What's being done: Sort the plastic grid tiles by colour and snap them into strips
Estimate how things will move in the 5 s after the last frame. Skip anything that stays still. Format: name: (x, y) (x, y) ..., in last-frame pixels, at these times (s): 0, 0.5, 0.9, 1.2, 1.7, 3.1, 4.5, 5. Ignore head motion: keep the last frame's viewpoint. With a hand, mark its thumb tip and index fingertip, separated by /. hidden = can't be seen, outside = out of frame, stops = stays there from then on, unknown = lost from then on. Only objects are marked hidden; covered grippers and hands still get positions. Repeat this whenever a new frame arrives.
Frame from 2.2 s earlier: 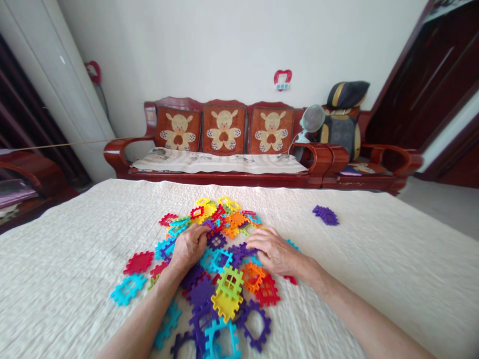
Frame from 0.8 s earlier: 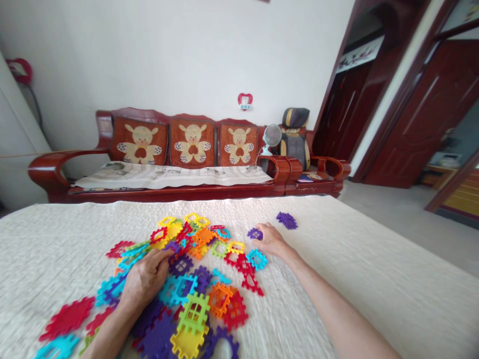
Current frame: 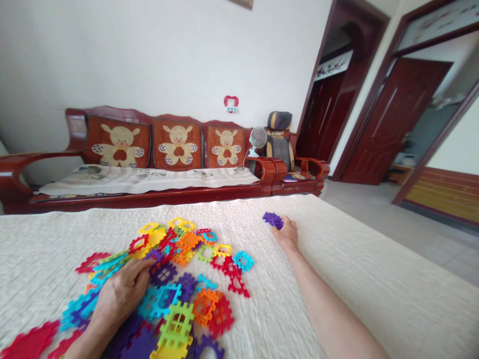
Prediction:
left hand: (150, 270)/(156, 263) (148, 270)/(155, 263) (149, 270)/(155, 263) (149, 269)/(156, 263) (149, 269)/(156, 263) (128, 300)/(134, 287) (136, 296)/(147, 282) (138, 295)/(145, 294)
right hand: (275, 226)/(282, 217) (275, 226)/(281, 218) (275, 226)/(281, 219) (275, 226)/(281, 218) (280, 226)/(284, 218) (253, 269)/(249, 260) (248, 272)/(241, 263) (199, 296)/(192, 276)

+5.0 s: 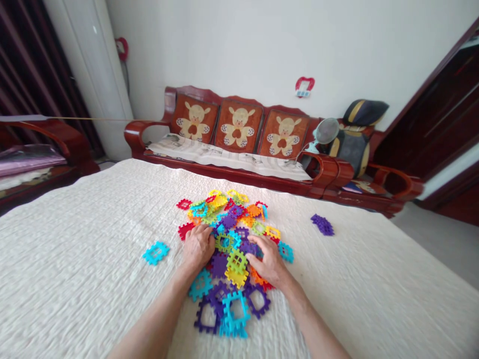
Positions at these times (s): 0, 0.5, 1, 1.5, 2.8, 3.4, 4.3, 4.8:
small purple window tile: (249, 247) (280, 238) (275, 238) (304, 245) (307, 245) (324, 234) (331, 231) (331, 231)
right hand: (250, 254)/(247, 239) (284, 234)/(280, 227) (280, 238)/(273, 229) (322, 242)/(315, 231) (305, 250)/(303, 237) (318, 238)/(324, 229) (326, 232)/(333, 228) (325, 233)/(332, 229)

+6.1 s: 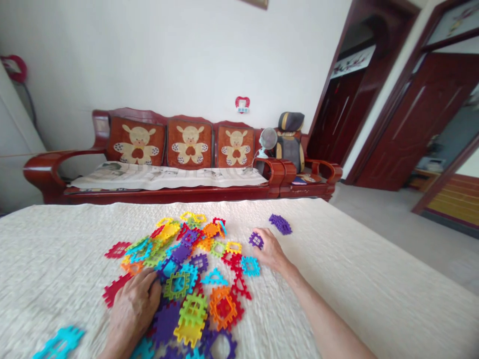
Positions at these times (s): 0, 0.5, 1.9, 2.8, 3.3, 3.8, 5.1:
small purple window tile: (257, 240) (262, 241) (287, 231) stops
small purple window tile: (199, 263) (199, 263) (199, 263) (200, 263) (258, 245) (261, 248) (289, 233)
right hand: (257, 248)/(251, 232) (259, 243)/(265, 232) (284, 233)/(288, 225) (208, 268)/(198, 259) (263, 237)/(262, 248) (265, 239)/(270, 237) (286, 235)/(292, 226)

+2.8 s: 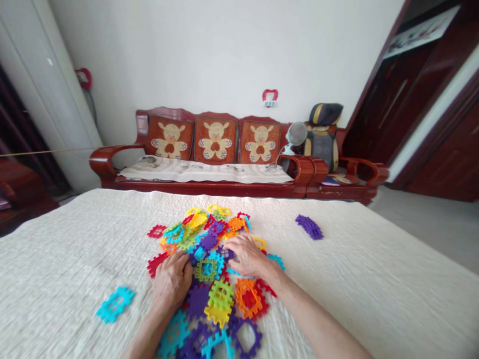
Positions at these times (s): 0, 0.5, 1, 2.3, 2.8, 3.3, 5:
small purple window tile: (226, 253) (285, 245) (287, 248) (320, 237) stops
turquoise open frame tile: (218, 347) (218, 347) (218, 347) (218, 347) (218, 347) (218, 347) (228, 309)
lime green window tile: (221, 294) (221, 294) (221, 294) (221, 294) (221, 294) (221, 294) (241, 273)
solid purple tile: (198, 300) (198, 300) (198, 300) (198, 300) (198, 300) (198, 300) (204, 285)
left hand: (188, 263)/(192, 263) (188, 262)/(190, 259) (188, 262)/(190, 260) (188, 264)/(190, 260) (189, 263)/(191, 260) (188, 263)/(193, 264) (214, 284)/(208, 273)
right hand: (233, 259)/(224, 250) (291, 238)/(289, 249) (292, 240)/(297, 238) (316, 239)/(324, 229) (316, 239)/(323, 230) (295, 237)/(292, 228) (226, 323)/(230, 287)

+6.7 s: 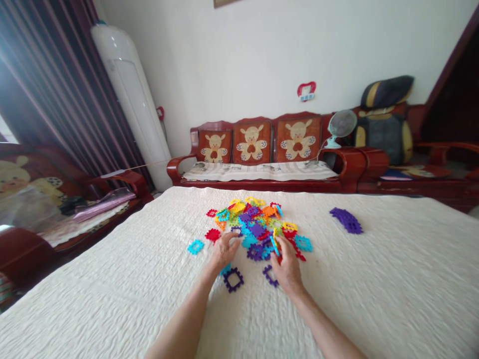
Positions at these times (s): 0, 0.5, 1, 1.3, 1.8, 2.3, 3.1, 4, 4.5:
purple open frame tile: (234, 279) (234, 279) (234, 279) (234, 279) (234, 279) (234, 280) (244, 236) (247, 229) (247, 229)
left hand: (237, 240)/(239, 235) (238, 240)/(242, 237) (237, 242)/(240, 240) (236, 241)/(240, 242) (236, 244)/(245, 238) (231, 275)/(235, 256) (231, 233)/(229, 226) (247, 246)/(242, 238) (248, 245)/(246, 238)

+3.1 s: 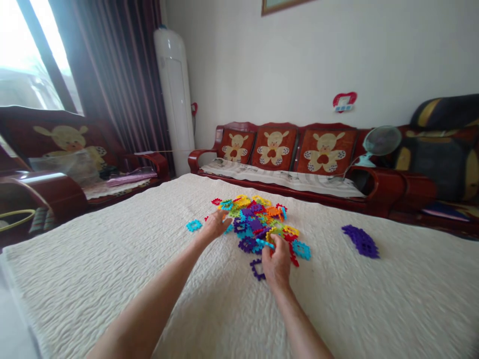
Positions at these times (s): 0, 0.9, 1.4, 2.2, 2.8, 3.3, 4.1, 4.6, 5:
small purple window tile: hidden hidden hidden hidden (253, 203) (254, 208) (269, 211) (357, 264) (353, 262)
turquoise open frame tile: (265, 244) (265, 247) (265, 247) (277, 243) hidden hidden hidden hidden hidden
solid yellow tile: (269, 237) (271, 237) (273, 236) hidden hidden hidden (282, 256) stops
solid purple tile: (256, 226) (256, 226) (256, 226) (256, 226) (251, 217) (247, 211) (238, 215) stops
left hand: (229, 221)/(229, 215) (241, 237)/(239, 229) (242, 236)/(243, 230) (239, 230)/(243, 228) (232, 225)/(240, 223) (226, 222)/(233, 217) (228, 222)/(234, 220) stops
right hand: (269, 244)/(270, 234) (270, 248)/(270, 236) (272, 254)/(267, 237) (279, 238)/(278, 233) (262, 215)/(261, 212) (251, 212)/(250, 210) (271, 220)/(273, 206) (364, 272)/(366, 254) (347, 263)/(367, 258)

